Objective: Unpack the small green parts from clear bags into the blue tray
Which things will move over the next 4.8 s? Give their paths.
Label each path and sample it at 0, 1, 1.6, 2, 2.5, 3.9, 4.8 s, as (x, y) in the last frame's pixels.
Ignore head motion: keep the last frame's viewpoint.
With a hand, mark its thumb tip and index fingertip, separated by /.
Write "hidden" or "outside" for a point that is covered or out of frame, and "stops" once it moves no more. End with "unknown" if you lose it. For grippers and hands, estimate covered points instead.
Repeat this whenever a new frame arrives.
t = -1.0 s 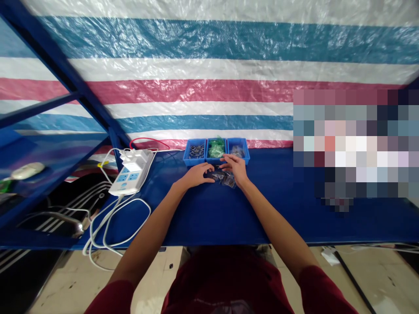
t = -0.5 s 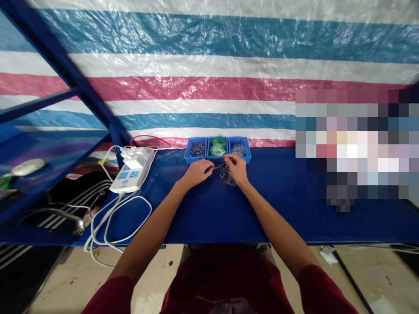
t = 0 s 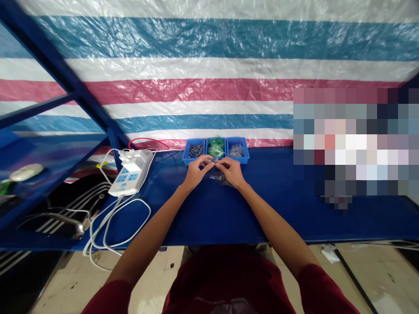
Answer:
small clear plastic bag: (215, 164) (214, 163) (215, 163) (212, 163) (236, 153) hidden hidden
small clear plastic bag: hidden hidden hidden hidden (221, 173) (215, 166) (215, 164)
left hand: (213, 163)/(213, 160) (210, 159)/(212, 160) (214, 163)/(210, 157) (207, 156)/(209, 161) (216, 176)/(215, 171) (213, 164)/(213, 163) (214, 165)/(213, 166)
right hand: (215, 163)/(216, 167) (216, 163)/(215, 166) (221, 163)/(214, 157) (215, 164)/(215, 166) (235, 149)/(232, 151) (216, 163)/(216, 165) (219, 163)/(214, 161)

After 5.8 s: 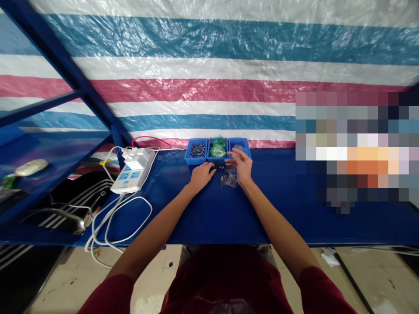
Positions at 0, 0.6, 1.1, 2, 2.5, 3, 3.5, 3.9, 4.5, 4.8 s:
small clear plastic bag: hidden hidden hidden (223, 174) (221, 170) (218, 167) stops
left hand: (215, 169)/(214, 168) (212, 167)/(213, 168) (216, 170)/(215, 169) (224, 183)/(220, 175) (218, 171)/(216, 167) (216, 163)/(216, 169) (214, 160)/(213, 159) (216, 163)/(213, 164) (215, 162)/(213, 163) (214, 160)/(209, 158)
right hand: (233, 153)/(232, 150) (223, 162)/(219, 161) (226, 162)/(221, 162) (224, 178)/(227, 173) (222, 167)/(223, 168) (220, 162)/(220, 165) (220, 164)/(216, 165) (222, 163)/(218, 157) (221, 163)/(219, 165) (219, 167)/(214, 161)

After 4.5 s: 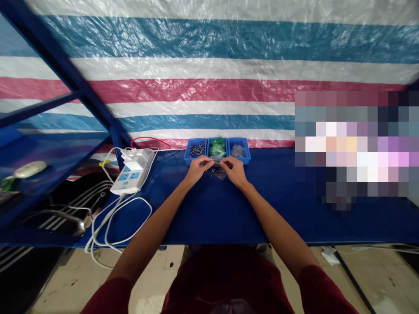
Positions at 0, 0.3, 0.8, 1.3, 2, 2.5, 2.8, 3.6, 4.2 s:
small clear plastic bag: (217, 165) (215, 165) (236, 152) (236, 152) hidden hidden hidden hidden hidden
left hand: (215, 162)/(212, 163) (213, 161)/(209, 158) (214, 173)/(209, 172) (210, 174)/(210, 174) (211, 163)/(212, 164) (212, 161)/(213, 162) (214, 163)/(213, 164) (211, 159)/(213, 160) (213, 161)/(209, 160)
right hand: (220, 163)/(218, 165) (218, 167)/(214, 162) (239, 148)/(238, 146) (230, 155)/(231, 148) (221, 163)/(217, 161) (217, 163)/(216, 167) (218, 163)/(217, 167) (219, 160)/(218, 168) (216, 165)/(214, 167)

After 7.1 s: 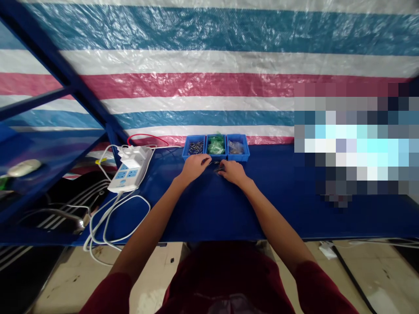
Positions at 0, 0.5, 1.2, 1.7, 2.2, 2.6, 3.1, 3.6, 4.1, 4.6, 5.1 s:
small clear plastic bag: (219, 169) (218, 167) (219, 162) (216, 160) (217, 162) (217, 161) (213, 162) (233, 153) hidden hidden hidden
left hand: (210, 159)/(212, 161) (210, 161)/(212, 163) (216, 161)/(216, 160) (215, 159)/(208, 156) (215, 161)/(214, 161) (213, 158)/(209, 156) (207, 153)/(207, 157) (209, 169)/(207, 168) (207, 164)/(209, 165) (212, 160)/(212, 160) (209, 156)/(209, 156)
right hand: (219, 173)/(220, 168) (221, 166)/(220, 167) (222, 156)/(220, 159) (221, 161)/(217, 159) (219, 158)/(218, 161) (220, 163)/(214, 156) (216, 162)/(215, 164) (227, 151)/(228, 152) (218, 161)/(215, 159) (218, 158)/(217, 162) (216, 160)/(214, 165)

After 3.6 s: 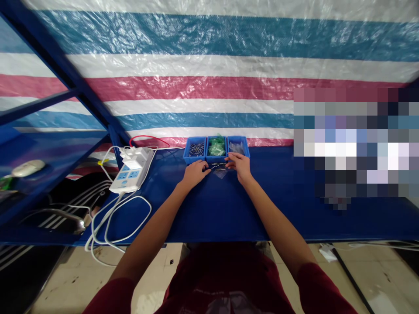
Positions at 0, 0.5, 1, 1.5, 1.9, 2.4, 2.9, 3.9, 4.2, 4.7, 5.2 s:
left hand: (210, 170)/(208, 170) (207, 165)/(210, 167) (213, 162)/(213, 162) (210, 158)/(210, 158) (210, 158)/(213, 155) (213, 161)/(212, 157) (214, 161)/(212, 161) (214, 162)/(215, 160) (214, 162)/(213, 158) (208, 155)/(208, 157) (202, 156)/(203, 159)
right hand: (228, 153)/(228, 154) (219, 162)/(216, 161) (219, 160)/(217, 164) (216, 161)/(215, 167) (219, 159)/(219, 166) (216, 163)/(215, 166) (218, 161)/(217, 165) (221, 158)/(219, 162) (216, 163)/(215, 166) (220, 159)/(217, 164) (225, 171)/(224, 171)

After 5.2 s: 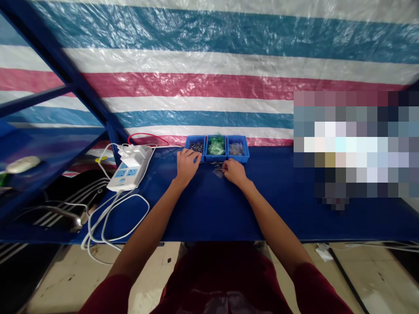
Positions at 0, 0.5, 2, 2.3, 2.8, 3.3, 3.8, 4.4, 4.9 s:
left hand: (202, 155)/(203, 158) (214, 164)/(215, 165) (214, 161)/(210, 160) (212, 159)/(210, 159) (212, 160)/(211, 167) stops
right hand: (225, 170)/(223, 171) (220, 164)/(217, 165) (218, 160)/(215, 163) (214, 163)/(213, 167) stops

